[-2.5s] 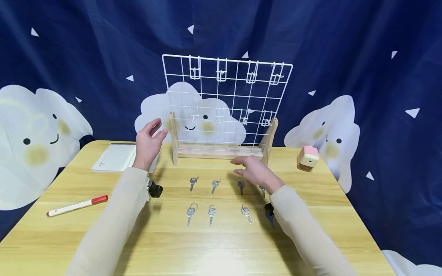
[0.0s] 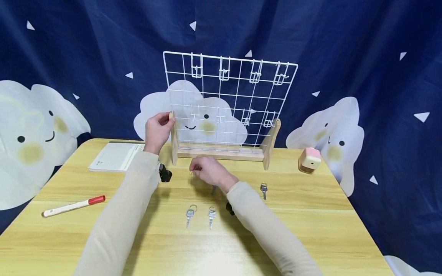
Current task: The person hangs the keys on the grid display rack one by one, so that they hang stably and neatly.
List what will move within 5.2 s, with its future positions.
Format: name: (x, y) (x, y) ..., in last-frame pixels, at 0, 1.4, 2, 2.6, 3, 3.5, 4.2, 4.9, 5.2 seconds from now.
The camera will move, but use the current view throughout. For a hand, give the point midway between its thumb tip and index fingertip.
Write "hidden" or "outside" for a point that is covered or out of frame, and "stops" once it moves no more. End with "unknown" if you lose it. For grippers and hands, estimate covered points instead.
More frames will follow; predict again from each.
silver key with ring: (193, 176) (197, 135) (195, 124) (193, 95) (193, 82) (194, 81) stops
right hand: (190, 172) (196, 127) (196, 113) (195, 82) (197, 68) (196, 68) (199, 76) (214, 128) (218, 144)

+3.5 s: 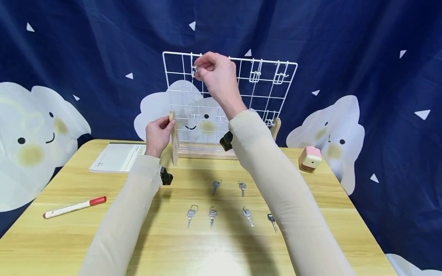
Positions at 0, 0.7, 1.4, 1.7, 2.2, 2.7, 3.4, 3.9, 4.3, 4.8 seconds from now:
silver key with ring: (215, 186) (215, 186) (215, 186) (215, 186) (215, 186) (215, 186) (216, 187) (216, 186) (216, 186) (219, 176)
right hand: (196, 67) (199, 75) (214, 128) (218, 143) (217, 163) (219, 175) (217, 183) (218, 183) (219, 181) (218, 172)

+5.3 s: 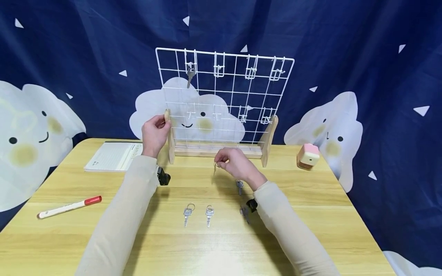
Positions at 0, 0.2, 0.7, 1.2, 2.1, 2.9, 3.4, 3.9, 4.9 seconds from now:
silver key with ring: (215, 169) (216, 166) (219, 159) (222, 143) (221, 121) (219, 91) (219, 81) stops
right hand: (215, 163) (215, 161) (218, 152) (223, 136) (224, 111) (222, 78) (223, 65) (223, 68) (231, 119)

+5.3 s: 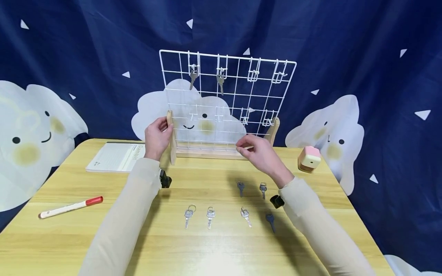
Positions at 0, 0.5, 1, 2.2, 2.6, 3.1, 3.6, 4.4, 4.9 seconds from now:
silver key with ring: (241, 187) (241, 187) (241, 187) (242, 188) (242, 181) (242, 170) (238, 162) (244, 148) (247, 126)
right hand: (236, 148) (238, 171) (238, 180) (238, 181) (243, 174) (242, 166) (240, 156) (245, 138) (250, 117)

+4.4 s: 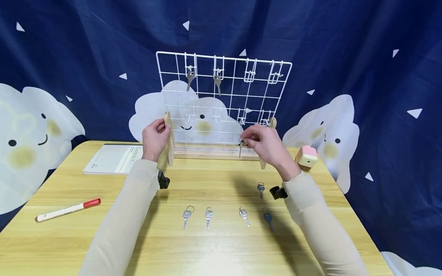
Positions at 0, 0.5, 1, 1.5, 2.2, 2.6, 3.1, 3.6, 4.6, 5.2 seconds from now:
silver key with ring: (241, 148) (244, 126) (249, 110) (251, 92) (250, 88) (249, 86) stops
right hand: (242, 138) (247, 118) (254, 101) (257, 80) (257, 75) (257, 85) (253, 117) (254, 140) (261, 176) (260, 185)

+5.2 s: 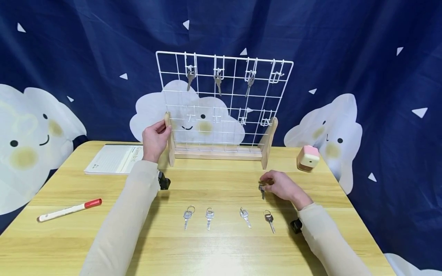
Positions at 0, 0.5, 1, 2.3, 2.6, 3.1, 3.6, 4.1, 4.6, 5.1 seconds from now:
silver key with ring: (262, 190) (263, 190) (263, 189) (269, 152) (269, 144) (272, 125) (276, 108) (284, 91) (283, 86) (276, 86)
right hand: (261, 185) (261, 185) (263, 181) (270, 144) (270, 136) (274, 115) (280, 95) (289, 76) (287, 70) (286, 76)

